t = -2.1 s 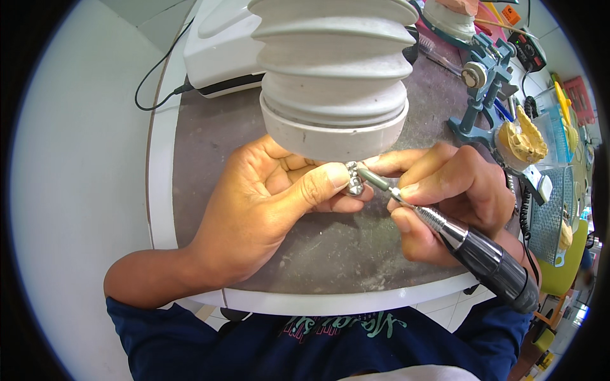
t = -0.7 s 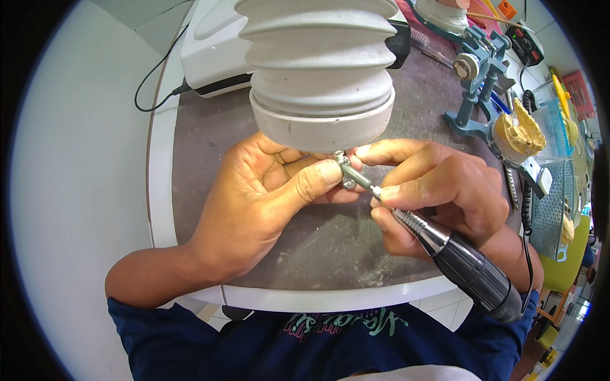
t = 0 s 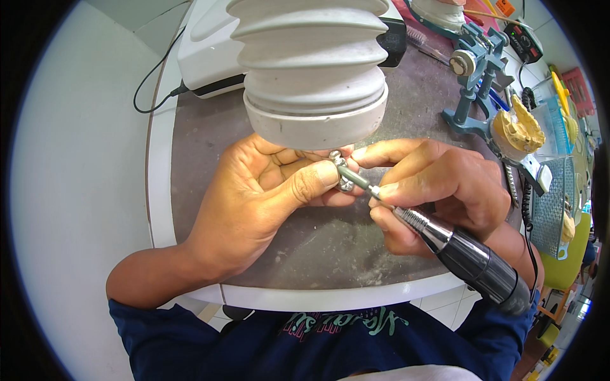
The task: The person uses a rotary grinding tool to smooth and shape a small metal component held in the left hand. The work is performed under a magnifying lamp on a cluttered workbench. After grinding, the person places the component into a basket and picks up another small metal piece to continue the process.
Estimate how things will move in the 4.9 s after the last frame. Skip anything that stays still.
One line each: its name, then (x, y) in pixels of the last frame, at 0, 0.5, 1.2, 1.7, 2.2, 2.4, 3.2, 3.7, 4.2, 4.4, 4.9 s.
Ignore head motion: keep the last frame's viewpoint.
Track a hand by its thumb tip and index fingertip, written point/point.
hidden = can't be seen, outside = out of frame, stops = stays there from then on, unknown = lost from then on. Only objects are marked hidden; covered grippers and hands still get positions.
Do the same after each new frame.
left hand: (331, 164)/(344, 144) (333, 161)/(347, 139) (329, 160)/(344, 140) (339, 167)/(346, 141) (339, 170)/(343, 143) (340, 169)/(344, 142) (337, 163)/(343, 139) (336, 163)/(343, 141) (341, 169)/(346, 148) stops

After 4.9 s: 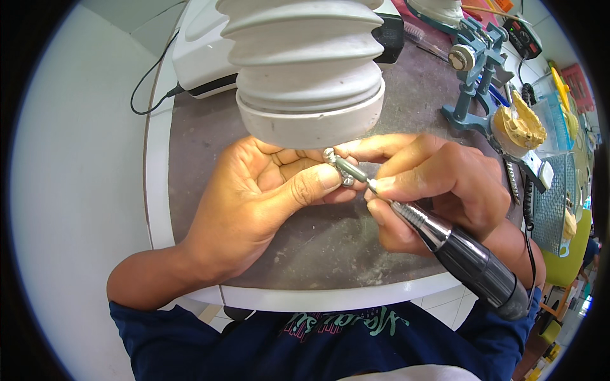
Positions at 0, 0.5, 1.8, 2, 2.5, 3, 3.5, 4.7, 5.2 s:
black and silver rotary grinding handpiece: (443, 238) (441, 234) (456, 228) (452, 233) (446, 236) (442, 232) (442, 234) (446, 241) (443, 245)
left hand: (340, 172)/(345, 147) (335, 167)/(343, 143) (328, 162)/(337, 124) (331, 163)/(336, 125) (334, 169)/(335, 130) (337, 170)/(339, 131) (334, 168)/(339, 131) (333, 174)/(332, 126) (332, 172)/(331, 124)
right hand: (374, 194)/(386, 182) (375, 194)/(389, 176) (389, 196)/(397, 169) (388, 201)/(398, 179) (378, 196)/(392, 184) (374, 199)/(389, 185) (375, 200)/(392, 183) (381, 204)/(399, 187) (378, 205)/(398, 190)

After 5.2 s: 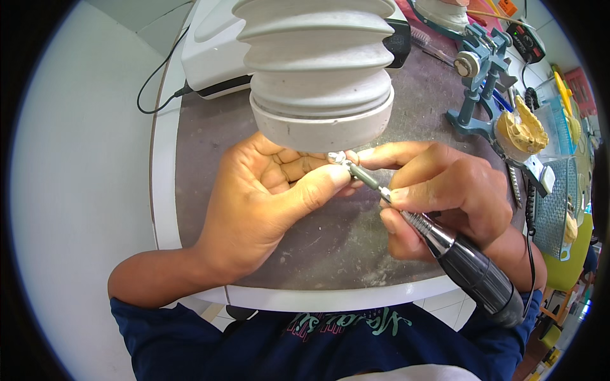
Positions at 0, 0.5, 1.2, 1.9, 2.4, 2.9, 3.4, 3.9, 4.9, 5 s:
small silver metal dental bridge: (344, 163) (344, 163) (342, 165) (343, 162) (346, 169) (345, 170) (346, 168) (346, 166) (357, 173) (356, 174)
black and silver rotary grinding handpiece: (447, 248) (446, 251) (442, 244) (446, 248) (453, 245) (443, 242) (444, 242) (445, 246) (457, 202) (456, 202)
left hand: (340, 174)/(340, 127) (340, 173)/(339, 126) (339, 173)/(338, 132) (340, 174)/(337, 129) (338, 183)/(339, 139) (339, 182)/(337, 144) (340, 180)/(338, 144) (341, 179)/(339, 144) (346, 186)/(349, 157) (346, 186)/(349, 158)
right hand: (384, 208)/(404, 193) (384, 211)/(403, 196) (383, 205)/(401, 192) (383, 205)/(401, 193) (389, 209)/(405, 193) (384, 206)/(400, 193) (383, 206)/(401, 194) (384, 204)/(403, 193) (376, 181)/(394, 160) (377, 180)/(394, 160)

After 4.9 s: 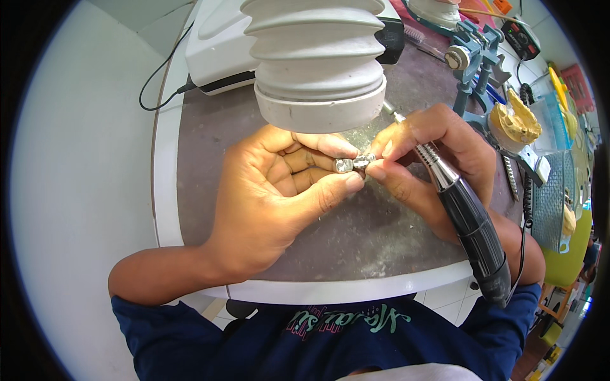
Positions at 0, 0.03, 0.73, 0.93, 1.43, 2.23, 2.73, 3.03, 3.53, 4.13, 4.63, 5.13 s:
small silver metal dental bridge: (355, 164) (354, 165) (345, 157) (345, 164) (345, 162) (344, 159) (344, 159) (345, 159) (347, 161) (342, 159) (345, 158) (339, 153)
black and silver rotary grinding handpiece: (453, 190) (452, 191) (465, 210) (455, 231) (441, 233) (438, 231) (438, 233) (439, 233) (445, 231) (442, 226) (448, 228) (452, 220)
left hand: (345, 177)/(347, 149) (344, 177)/(347, 150) (332, 156)/(346, 142) (334, 162)/(345, 148) (336, 163)/(346, 146) (336, 163)/(347, 145) (334, 164)/(342, 142) (336, 161)/(345, 143) (336, 159)/(346, 146) (334, 157)/(344, 146) (334, 157)/(343, 144) (328, 152)/(336, 138)
right hand: (374, 172)/(390, 151) (375, 171)/(391, 150) (404, 182)/(406, 159) (389, 202)/(404, 180) (378, 197)/(392, 185) (379, 195)/(392, 180) (376, 197)/(388, 183) (378, 196)/(391, 181) (382, 200)/(395, 183) (380, 196)/(393, 178) (384, 196)/(395, 178) (388, 191)/(404, 170)

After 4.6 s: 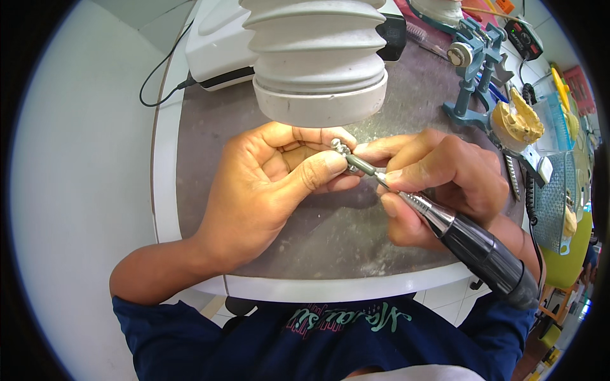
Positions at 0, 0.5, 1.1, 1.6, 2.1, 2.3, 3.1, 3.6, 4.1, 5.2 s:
small silver metal dental bridge: (345, 154) (339, 149) (336, 147) (337, 149) (337, 149) (335, 149) (327, 152) (327, 155) hidden (327, 157)
left hand: (334, 153)/(344, 140) (328, 148)/(336, 134) (338, 155)/(339, 130) (338, 158)/(341, 134) (337, 154)/(337, 130) (336, 156)/(334, 131) (328, 161)/(325, 130) (328, 162)/(325, 135) unknown
right hand: (384, 192)/(394, 175) (388, 188)/(404, 166) (378, 195)/(390, 178) (379, 191)/(391, 175) (380, 194)/(391, 176) (379, 193)/(392, 175) (374, 198)/(388, 180) (375, 201)/(387, 180) stops

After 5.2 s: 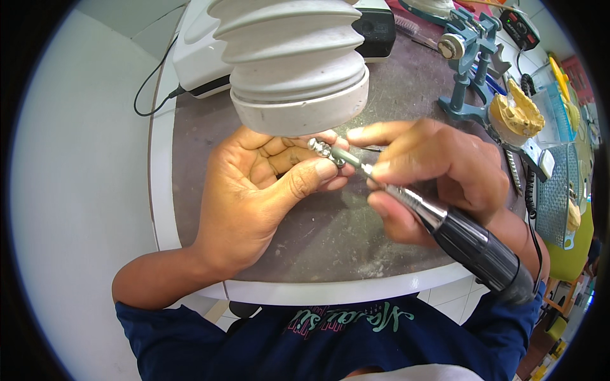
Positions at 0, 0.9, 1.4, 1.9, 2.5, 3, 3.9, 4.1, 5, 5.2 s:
small silver metal dental bridge: (326, 152) (329, 152) (327, 150) (324, 149) (332, 142) (329, 145) stops
black and silver rotary grinding handpiece: (440, 220) (439, 219) (447, 217) (440, 226) (442, 216) (439, 216) (440, 212) (439, 208) (444, 222) (458, 212)
right hand: (373, 197)/(384, 172) (373, 196)/(384, 172) (376, 193)/(390, 165) (373, 199)/(383, 176) (378, 187)/(389, 163) (376, 190)/(386, 163) (381, 187)/(388, 163) (378, 189)/(388, 165) (382, 194)/(389, 173) (386, 180)/(399, 155)

